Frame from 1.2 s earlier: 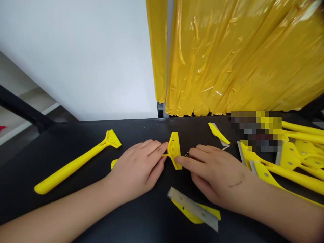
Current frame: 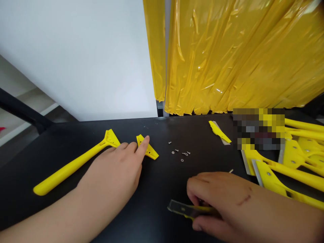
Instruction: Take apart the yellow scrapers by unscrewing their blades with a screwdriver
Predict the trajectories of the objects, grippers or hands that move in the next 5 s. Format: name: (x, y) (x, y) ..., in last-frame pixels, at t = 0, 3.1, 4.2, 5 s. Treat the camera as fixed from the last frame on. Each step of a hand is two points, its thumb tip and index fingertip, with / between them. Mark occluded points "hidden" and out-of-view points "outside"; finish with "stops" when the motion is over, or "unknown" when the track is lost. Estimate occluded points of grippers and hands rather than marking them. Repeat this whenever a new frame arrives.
yellow scraper handle: (124, 165) (119, 172) stops
yellow clamp plate: (195, 213) (183, 166) (187, 175) (189, 177)
steel scraper blade: (190, 210) (184, 222) stops
small screwdriver: hidden (229, 171) (208, 159) (200, 150)
left hand: (137, 160)/(151, 143) (166, 173)/(171, 183) (171, 185)/(174, 186) (170, 188)/(172, 189)
right hand: (204, 217)/(203, 213) (212, 213)/(209, 184) (208, 155)/(203, 156) (199, 137)/(198, 145)

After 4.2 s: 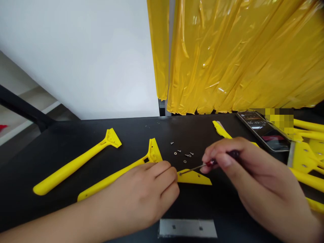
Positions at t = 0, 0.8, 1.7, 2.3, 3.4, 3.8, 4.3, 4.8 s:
yellow clamp plate: (191, 178) (193, 180) (198, 183) (199, 187) (204, 191) (205, 178) (210, 158) (204, 184)
steel scraper blade: (188, 228) (188, 228) (188, 228) (188, 228) (188, 228) (188, 228) (192, 228) (185, 215)
small screwdriver: (215, 162) (204, 152) (208, 143) (211, 142) hidden hidden (236, 160) (225, 181)
left hand: (174, 189)/(176, 188) (173, 191)/(175, 192) (173, 193)/(176, 193) (176, 191)/(177, 195) (179, 189)/(188, 185) (175, 180)/(185, 178) (183, 237)/(183, 228) (167, 219)/(174, 223)
right hand: (215, 158)/(209, 158) (204, 138)/(203, 146) (211, 128)/(208, 136) (213, 133)/(207, 134) unknown

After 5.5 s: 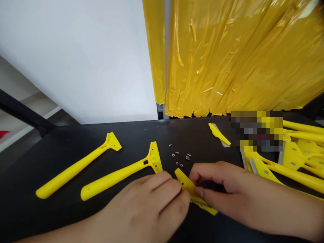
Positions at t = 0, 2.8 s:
yellow scraper handle: (123, 174) (129, 171)
yellow clamp plate: (193, 191) (226, 143)
steel scraper blade: (191, 198) (218, 143)
left hand: (179, 204)/(185, 207) (145, 174)/(147, 159)

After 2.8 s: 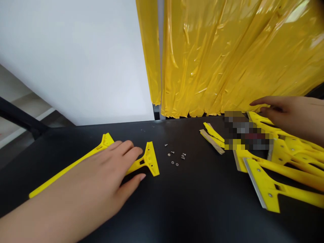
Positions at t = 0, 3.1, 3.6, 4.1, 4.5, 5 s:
yellow scraper handle: (124, 171) (83, 168) stops
small screwdriver: hidden hidden hidden hidden (215, 150) (203, 162)
yellow scraper: (296, 193) hidden (174, 186) (150, 195) (150, 200) (146, 204)
yellow clamp plate with blade: (260, 184) hidden (143, 163) (149, 159) (157, 163) (158, 161)
left hand: (141, 174)/(143, 159) (138, 203)/(169, 187) (155, 174)/(170, 165) (152, 163)/(163, 192) (156, 167)/(161, 197) (165, 166)/(161, 194)

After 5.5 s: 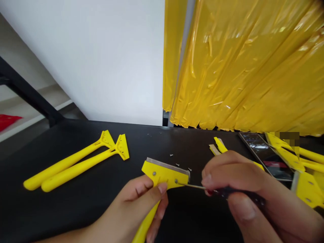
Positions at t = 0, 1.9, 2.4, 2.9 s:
small screwdriver: (218, 192) hidden hidden (221, 172)
yellow scraper: (150, 215) (160, 204) (159, 203) (159, 206)
yellow clamp plate with blade: (166, 173) (180, 165) (180, 165) (183, 168)
left hand: (170, 181)/(162, 214) (179, 176)/(177, 190) (176, 175)/(173, 186) (178, 176)/(176, 188)

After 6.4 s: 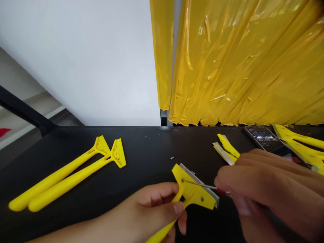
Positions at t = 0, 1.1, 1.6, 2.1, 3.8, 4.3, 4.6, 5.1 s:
small screwdriver: (223, 192) (222, 187) (260, 127) (227, 204) hidden hidden hidden hidden
yellow scraper: (167, 226) (163, 225) (157, 222) (146, 197) (154, 181) (143, 172) (140, 177) (105, 176)
yellow clamp plate with blade: (195, 188) (199, 194) (187, 179) (193, 197) (234, 171) stops
yellow scraper: hidden hidden hidden outside outside (288, 221) (261, 218) (226, 215)
left hand: (192, 200)/(185, 221) (185, 200)/(189, 215) (181, 196)/(179, 216) (152, 201)/(177, 178) (157, 187)/(185, 185) (151, 176)/(175, 170) (158, 175)/(175, 160) (125, 165)/(130, 142)
right hand: (233, 191)/(221, 186) (236, 195)/(218, 189) (233, 154)/(222, 139) (187, 207)/(204, 216) unknown

